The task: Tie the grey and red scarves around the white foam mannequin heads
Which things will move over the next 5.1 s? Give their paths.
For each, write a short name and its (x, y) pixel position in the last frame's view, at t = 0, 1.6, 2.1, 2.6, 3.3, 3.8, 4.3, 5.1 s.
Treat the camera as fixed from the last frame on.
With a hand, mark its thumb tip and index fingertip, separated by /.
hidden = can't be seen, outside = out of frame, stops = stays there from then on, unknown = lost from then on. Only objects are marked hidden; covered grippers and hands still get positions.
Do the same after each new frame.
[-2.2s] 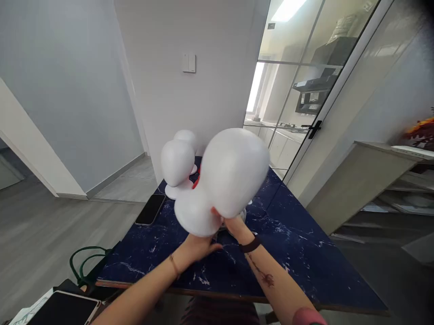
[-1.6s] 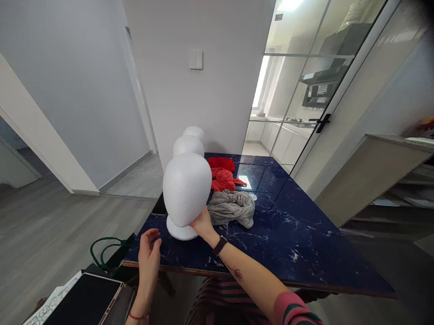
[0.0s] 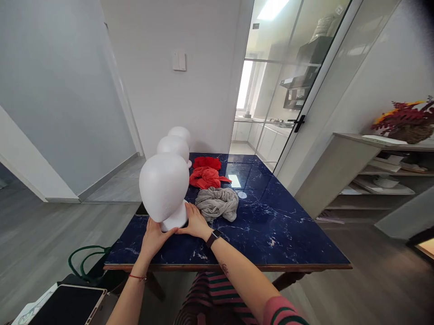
right hand: (175, 235)/(185, 203) (176, 228)/(186, 202) (179, 229)/(184, 203) (178, 229)/(184, 203) (217, 205)/(212, 197) (244, 189)/(242, 191) (253, 191)/(250, 195) unknown

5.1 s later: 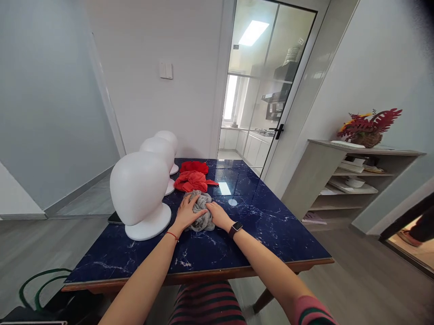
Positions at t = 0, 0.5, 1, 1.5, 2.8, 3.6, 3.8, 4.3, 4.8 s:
left hand: (203, 210)/(198, 196) (195, 203)/(191, 197) (185, 201)/(189, 204) (201, 217)/(200, 223) (190, 205)/(194, 210) (180, 203)/(184, 205) stops

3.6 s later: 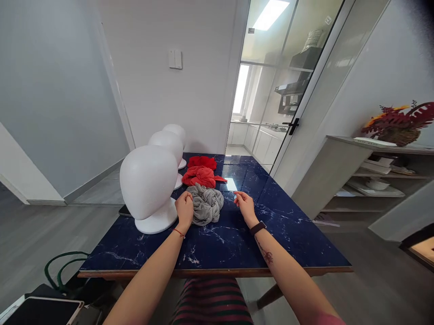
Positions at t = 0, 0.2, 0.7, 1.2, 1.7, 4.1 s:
left hand: (189, 199)/(192, 202) (190, 199)/(193, 202) (192, 199)/(195, 203) (192, 199)/(195, 203) (193, 200)/(195, 203) (131, 208)/(118, 201)

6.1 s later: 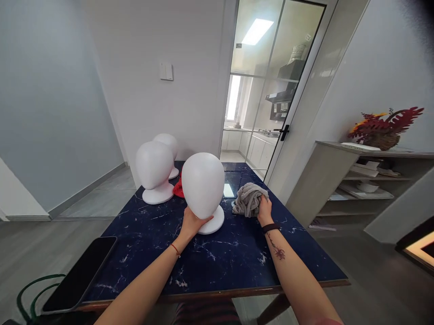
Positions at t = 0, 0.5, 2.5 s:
grey scarf: (249, 200) (247, 203) (245, 209)
left hand: (211, 216)/(202, 202) (212, 219)/(201, 203) (190, 194)/(191, 192)
right hand: (263, 193)/(259, 194) (257, 199)/(254, 196) (204, 230)/(212, 205)

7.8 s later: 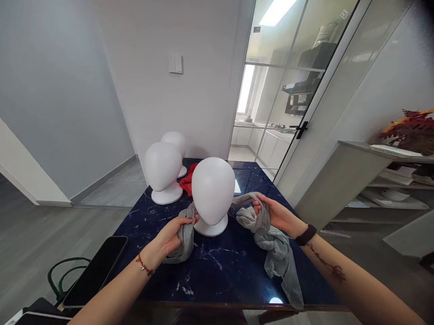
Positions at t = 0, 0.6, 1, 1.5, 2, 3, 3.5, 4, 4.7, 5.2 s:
grey scarf: (258, 224) (257, 225) (256, 224) (236, 243) (222, 248) (228, 262) (216, 255) (209, 212) (214, 233) (217, 235)
left hand: (194, 223)/(196, 215) (173, 197)/(179, 181) (183, 216)/(190, 207) (214, 248)/(217, 238) (216, 238)/(220, 241) unknown
right hand: (256, 198)/(255, 199) (257, 194)/(254, 195) (258, 197)/(256, 198) (237, 240)/(233, 247) (210, 262)/(206, 271) (282, 320)/(249, 299) (234, 274)/(218, 266) (306, 161)/(294, 164) (256, 162)/(261, 165) (284, 196)/(288, 199)

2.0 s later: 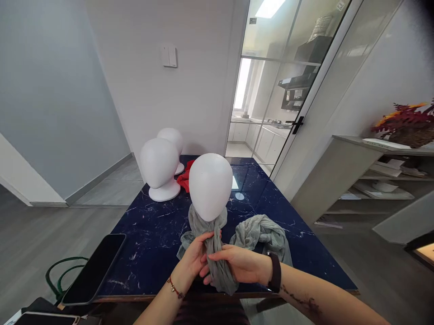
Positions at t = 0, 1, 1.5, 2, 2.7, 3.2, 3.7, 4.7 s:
grey scarf: (220, 242) (226, 254) (215, 248) (207, 207) (213, 228) (215, 229) (216, 229) (208, 242)
right hand: (209, 255)/(205, 264) (278, 305)/(247, 288) (232, 265)/(217, 258) (301, 154)/(290, 157) (253, 157)/(258, 159) (280, 190)/(284, 192) (273, 199)/(278, 203) (187, 254)/(185, 256)

